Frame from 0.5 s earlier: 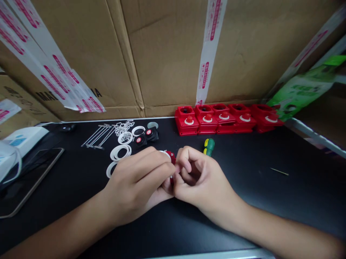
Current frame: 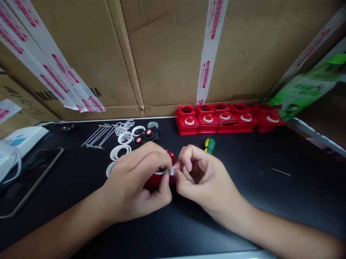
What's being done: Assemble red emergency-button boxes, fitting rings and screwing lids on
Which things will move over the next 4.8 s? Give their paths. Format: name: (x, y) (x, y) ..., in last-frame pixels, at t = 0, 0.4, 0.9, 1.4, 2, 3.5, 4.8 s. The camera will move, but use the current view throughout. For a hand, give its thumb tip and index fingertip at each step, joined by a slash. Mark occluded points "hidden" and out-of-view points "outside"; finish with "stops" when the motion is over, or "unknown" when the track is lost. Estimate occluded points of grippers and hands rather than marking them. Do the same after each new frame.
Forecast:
left hand: (163, 171)/(173, 171) (169, 167)/(174, 174) (167, 164)/(167, 172) (167, 170)/(171, 169) (166, 173)/(169, 177) (166, 164)/(169, 166) (163, 161)/(167, 166)
right hand: (170, 180)/(190, 173) (171, 182)/(191, 170) (169, 175)/(185, 166) (169, 180)/(190, 166) (167, 187)/(196, 170) (165, 172)/(187, 166) (173, 165)/(185, 162)

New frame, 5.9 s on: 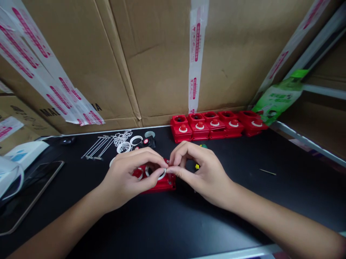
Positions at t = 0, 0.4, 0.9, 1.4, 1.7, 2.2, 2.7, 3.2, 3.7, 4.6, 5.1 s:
green and yellow screwdriver: (198, 165) (200, 165) (208, 132) (198, 149) (192, 154) (191, 153) (189, 153) (187, 152) stops
white string: (163, 173) (160, 169) (158, 168) (155, 172) (152, 172) (152, 171) (148, 171) (146, 168) (147, 166) stops
small silver screw: (165, 170) (161, 168) (159, 165) (155, 171) (153, 171) (153, 170) (149, 169) (147, 167) (147, 165) stops
left hand: (162, 167)/(166, 169) (156, 168)/(154, 170) (157, 164)/(157, 162) (160, 168)/(155, 170) (157, 165)/(153, 170) (155, 167)/(153, 169) (152, 169)/(150, 168) (151, 165)/(148, 167) (151, 164)/(147, 166) (151, 160)/(149, 163) (150, 162)/(148, 163)
right hand: (165, 172)/(175, 167) (207, 167)/(194, 164) (213, 134)/(212, 147) (196, 147)/(201, 143) (190, 153)/(196, 148) (191, 159)/(196, 150) (190, 159)/(194, 149) (188, 161)/(194, 150) (189, 162)/(193, 149) (188, 161)/(192, 150) (186, 159)/(190, 151)

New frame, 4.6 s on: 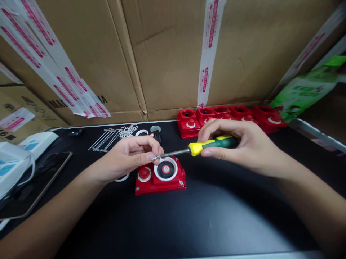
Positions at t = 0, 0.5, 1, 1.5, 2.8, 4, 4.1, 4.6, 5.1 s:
red button box with white ring: (161, 177) (161, 177) (161, 175) (159, 168) (154, 157) (155, 159) (155, 160) (154, 158) (153, 157)
green and yellow screwdriver: (197, 148) (196, 150) (236, 112) (225, 135) (213, 153) (208, 157) (207, 156) stops
white string: (155, 160) (154, 160) (181, 133) (190, 147) (182, 169) stops
small silver screw: (156, 158) (155, 159) (190, 109) (190, 129) (178, 161) (178, 165) (177, 164) (178, 162) (176, 161)
left hand: (158, 155)/(155, 158) (157, 157)/(155, 158) (164, 197)/(165, 155) (159, 185)/(162, 156) (155, 169)/(155, 143) (158, 171)/(157, 148) (158, 171)/(157, 147) (157, 167)/(155, 145) (157, 167)/(154, 144)
right hand: (199, 157)/(203, 146) (196, 156)/(201, 147) (241, 110)/(242, 110) (226, 136)/(228, 133) (219, 149)/(220, 147) (213, 153)/(214, 152) (215, 158)/(217, 151) (214, 149)/(217, 152) (216, 156)/(219, 149)

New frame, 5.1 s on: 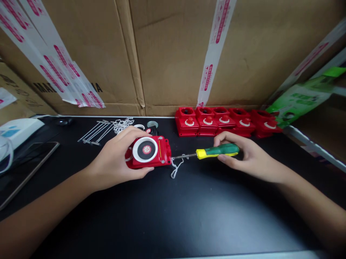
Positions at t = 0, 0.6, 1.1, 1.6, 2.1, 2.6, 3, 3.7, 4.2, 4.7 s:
right hand: (214, 156)/(217, 150) (218, 154)/(217, 147) (223, 149)/(220, 147) (219, 148)/(218, 148) (217, 148)/(218, 147) (215, 157)/(218, 148) (213, 152)/(215, 148) (214, 155)/(215, 149) (214, 150)/(218, 159) (215, 155)/(216, 149)

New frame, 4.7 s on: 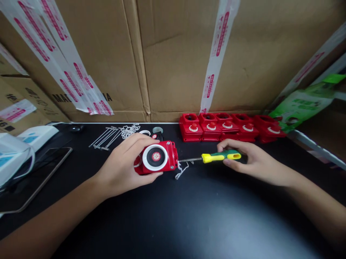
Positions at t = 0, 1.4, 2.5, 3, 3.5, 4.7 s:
red button box with white ring: (157, 158) (157, 157) (157, 158) (157, 157) (156, 158) (151, 170)
green and yellow screwdriver: (209, 158) (208, 158) (207, 157) (206, 157) (208, 156) (224, 145)
small silver screw: (178, 162) (178, 162) (176, 163) (176, 161) (177, 162) (174, 180)
left hand: (157, 166)/(159, 145) (157, 165)/(159, 145) (158, 165)/(161, 145) (158, 165)/(160, 146) (158, 167)/(159, 146) (150, 183)/(158, 153)
right hand: (221, 160)/(221, 154) (220, 163)/(221, 156) (217, 159)/(216, 154) (218, 164)/(218, 152) (220, 153)/(218, 155) (234, 137)/(233, 137)

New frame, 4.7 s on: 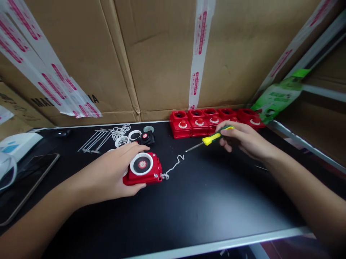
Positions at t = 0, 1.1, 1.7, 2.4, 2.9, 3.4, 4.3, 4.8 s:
red button box with white ring: (142, 169) (125, 204) stops
green and yellow screwdriver: (209, 140) hidden (200, 151) stops
white string: (175, 165) (169, 184) (173, 173) (181, 165) (179, 165) (178, 170) (179, 182) (175, 185)
small silver screw: (165, 176) (158, 209) stops
T-shaped metal pin: (88, 141) hidden hidden hidden hidden (95, 132) (127, 128) (168, 160)
left hand: (142, 181)/(149, 152) (121, 125)/(127, 125) (109, 132)/(112, 133) (99, 140)/(101, 139) (102, 142)/(100, 141) (95, 137)/(91, 129) (127, 132)/(127, 126) (168, 148)/(167, 147)
right hand: (218, 131)/(218, 131) (180, 169)/(178, 169) (188, 138)/(194, 139) (204, 119)/(207, 125) (199, 123)/(203, 126) (196, 126)/(200, 129) (188, 141)/(184, 137) (179, 150)/(183, 149)

